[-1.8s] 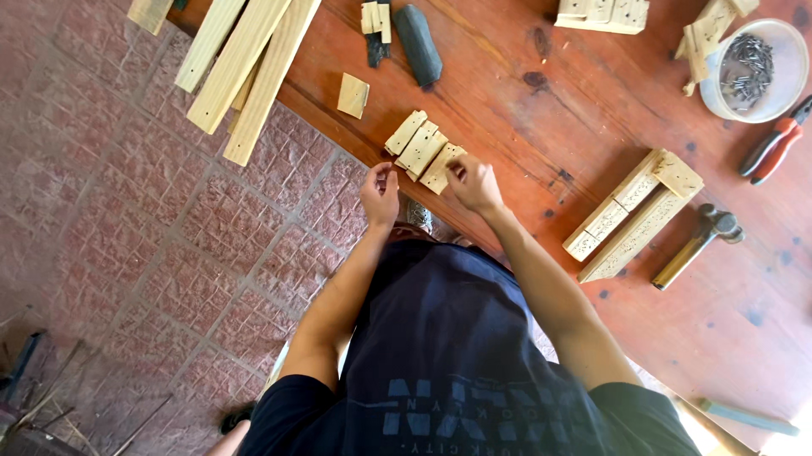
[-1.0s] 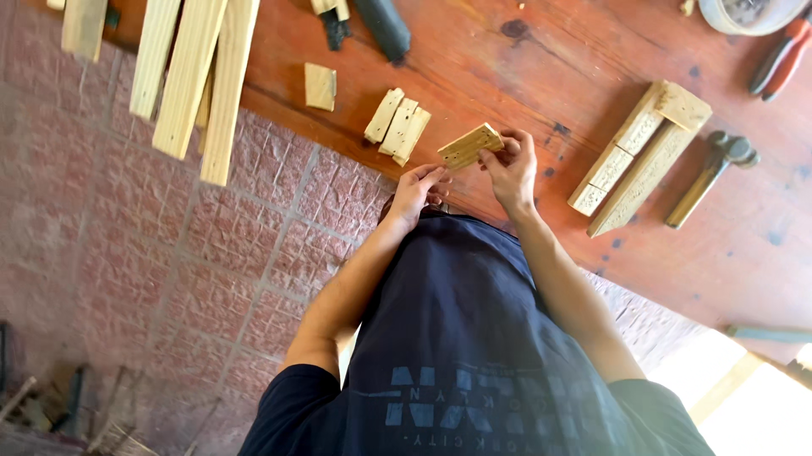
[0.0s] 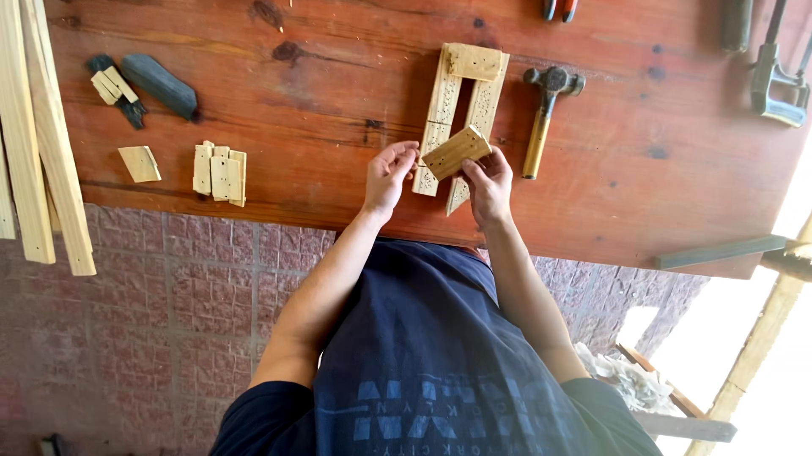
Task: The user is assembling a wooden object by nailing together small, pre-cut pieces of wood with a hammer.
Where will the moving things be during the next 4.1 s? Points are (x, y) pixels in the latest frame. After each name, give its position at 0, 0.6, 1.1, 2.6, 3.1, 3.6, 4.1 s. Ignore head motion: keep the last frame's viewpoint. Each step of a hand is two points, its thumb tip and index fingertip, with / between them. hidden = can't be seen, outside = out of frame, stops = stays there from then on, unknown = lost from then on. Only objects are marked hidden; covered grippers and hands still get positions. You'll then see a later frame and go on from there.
wooden slat with nail holes: (455, 152) (454, 126) (436, 149) (257, 184) (261, 176) (326, 151) (431, 137)
left hand: (414, 154)/(418, 147) (446, 139)/(444, 134) (414, 141)/(413, 143) (223, 205)/(232, 214) (252, 204)/(253, 199) (298, 159)/(299, 151) (405, 157)/(406, 144)
right hand: (465, 162)/(474, 152) (464, 147)/(465, 132) (463, 146)/(457, 132) (260, 171)/(261, 155) (275, 171)/(276, 152) (343, 164)/(352, 141) (443, 151)/(453, 126)

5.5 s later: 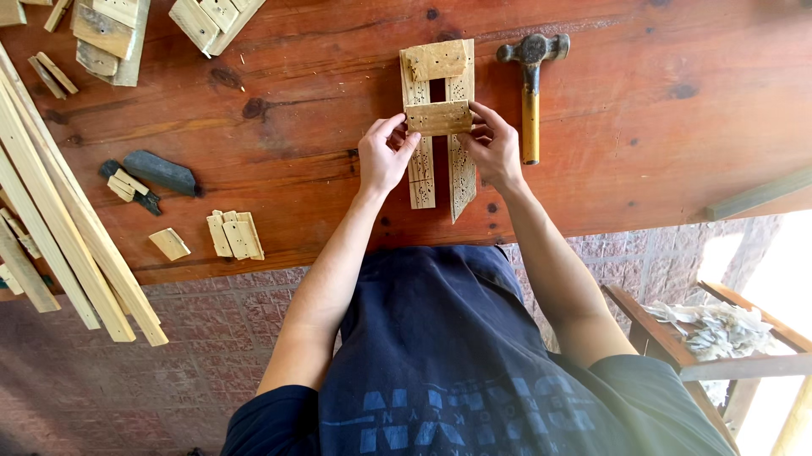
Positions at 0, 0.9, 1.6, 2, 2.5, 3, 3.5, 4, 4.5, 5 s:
wooden slat with nail holes: (439, 118) (437, 95) stops
small metal nail: hidden hidden hidden hidden hidden hidden hidden hidden (480, 123) (461, 94)
left hand: (415, 134)/(403, 117) (415, 116)/(402, 85) (417, 115)/(404, 80) (413, 104)/(392, 70) (431, 0)/outside (429, 8)/outside (427, 14)/outside (426, 23)/outside (448, 145)/(447, 117) (471, 135)/(454, 106)
right hand: (458, 137)/(470, 103) (460, 109)/(468, 84) (459, 112)/(467, 83) (470, 107)/(474, 81) (444, 22)/(440, 5) outside outside outside (482, 106)/(484, 97) (468, 90)/(470, 82)

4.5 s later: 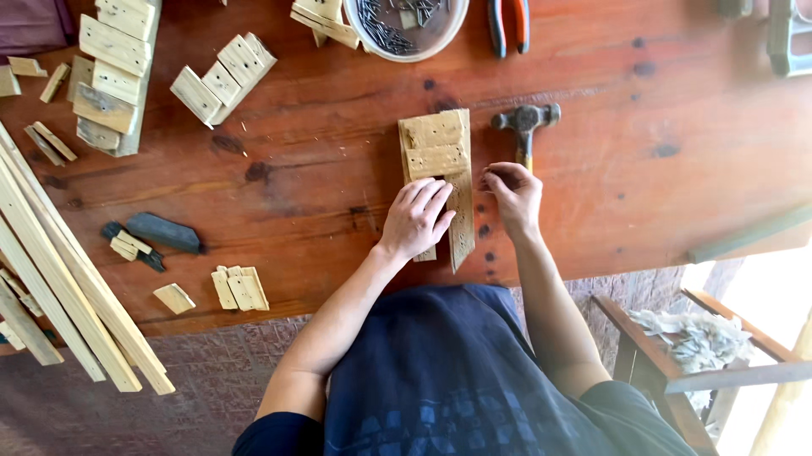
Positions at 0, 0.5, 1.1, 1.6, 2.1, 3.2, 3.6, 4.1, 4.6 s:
ball-peen hammer with yellow handle: (525, 149) (525, 149) (525, 149) (525, 149) (531, 158) (482, 193) (481, 190) (485, 187) (481, 183)
small metal nail: (483, 190) (465, 164) (455, 164) (456, 163) (462, 164) (458, 164) (457, 162) (460, 165) hidden
left hand: (454, 211)/(452, 186) (475, 201)/(458, 173) (468, 195)/(457, 168) (455, 176)/(455, 167) (461, 166)/(462, 166) (458, 166)/(459, 168) (458, 168)/(458, 169) (457, 167)/(457, 168) (454, 175)/(442, 172)
right hand: (485, 174)/(487, 165) (472, 161)/(474, 155) (456, 168)/(453, 166) (461, 170)/(458, 166) (508, 172)/(544, 158) (470, 205)/(486, 211) (472, 203)/(487, 210) stops

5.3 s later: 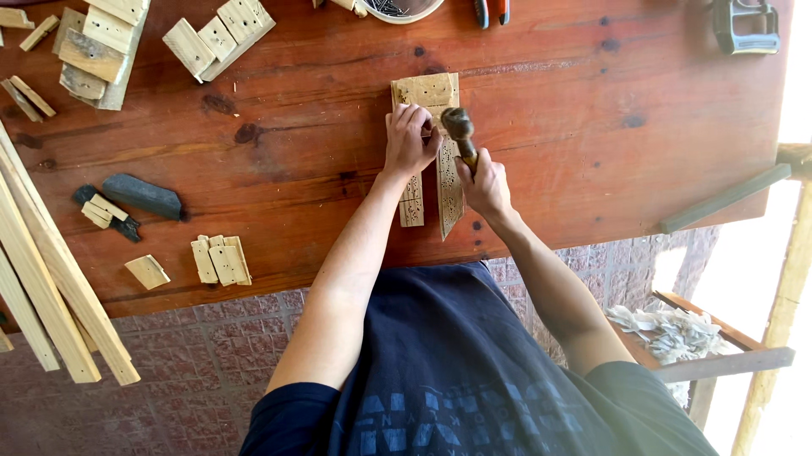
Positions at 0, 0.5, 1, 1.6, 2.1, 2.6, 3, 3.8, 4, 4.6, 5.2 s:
ball-peen hammer with yellow handle: (466, 147) (496, 157) (491, 141) stops
small metal nail: hidden hidden hidden hidden hidden hidden hidden (427, 136) (420, 119) (410, 116) (408, 115)
left hand: (437, 133)/(428, 131) (448, 124)/(432, 127) (446, 124)/(430, 127) (426, 118)/(424, 112) (420, 46)/(395, 1) (425, 50)/(397, 3) (419, 47)/(396, 3) (409, 140)/(383, 94) (411, 136)/(385, 95) (410, 136)/(388, 101) (410, 135)/(389, 104)
right hand: (456, 160)/(471, 166) (490, 172)/(499, 159) (481, 155)/(502, 138) (455, 107)/(449, 99) outside outside outside (429, 135)/(429, 132) (424, 122)/(422, 118) (414, 120)/(411, 118) (411, 125)/(406, 119)

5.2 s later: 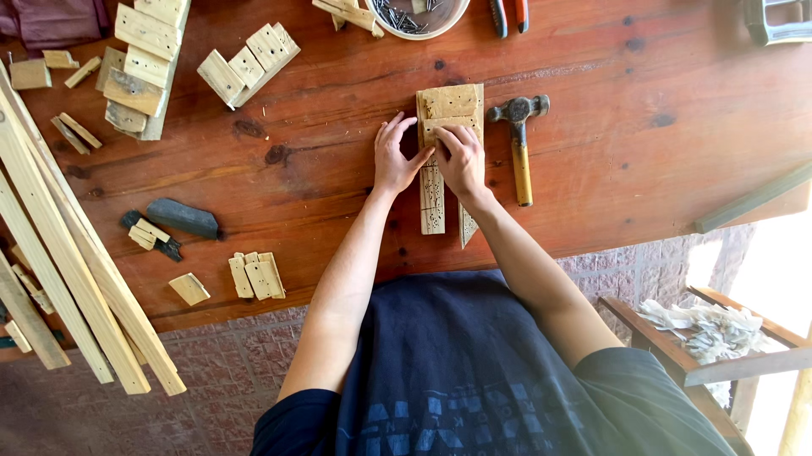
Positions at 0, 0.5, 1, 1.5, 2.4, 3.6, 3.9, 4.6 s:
ball-peen hammer with yellow handle: (519, 144) (524, 144) (529, 137) (523, 153) (469, 153) (463, 162) (500, 172) (524, 149)
left hand: (437, 148)/(414, 118) (494, 180)/(499, 159) (513, 191)/(519, 165) (490, 178)/(496, 167) (445, 147)/(415, 122) (441, 151)/(414, 125) (441, 149)/(434, 135) (448, 150)/(440, 138)
right hand: (438, 138)/(432, 133) (510, 166)/(539, 147) (522, 160)/(538, 149) (509, 173)/(513, 178) (463, 175)/(472, 170) (463, 185)/(476, 181) (491, 191)/(498, 186) (520, 167)/(539, 152)

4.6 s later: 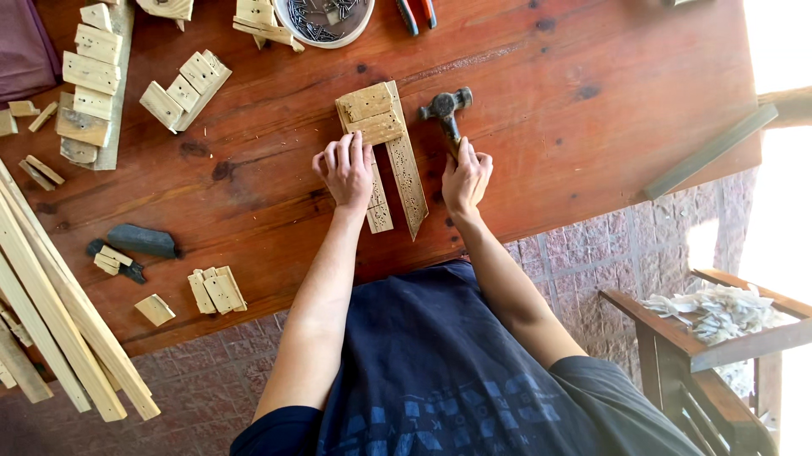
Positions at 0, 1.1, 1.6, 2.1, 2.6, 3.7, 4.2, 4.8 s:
left hand: (369, 142)/(359, 132) (391, 211)/(362, 193) (392, 211)/(363, 195) (355, 218)/(337, 206) (259, 292)/(256, 290) (222, 321)/(211, 315) (216, 328)/(206, 319) (224, 317)/(215, 312)
right hand: (452, 153)/(465, 136) (401, 211)/(413, 164) (401, 211)/(414, 164) (400, 207)/(408, 169) (304, 251)/(292, 232) (227, 292)/(211, 278) (230, 286)/(218, 275) (224, 290)/(227, 285)

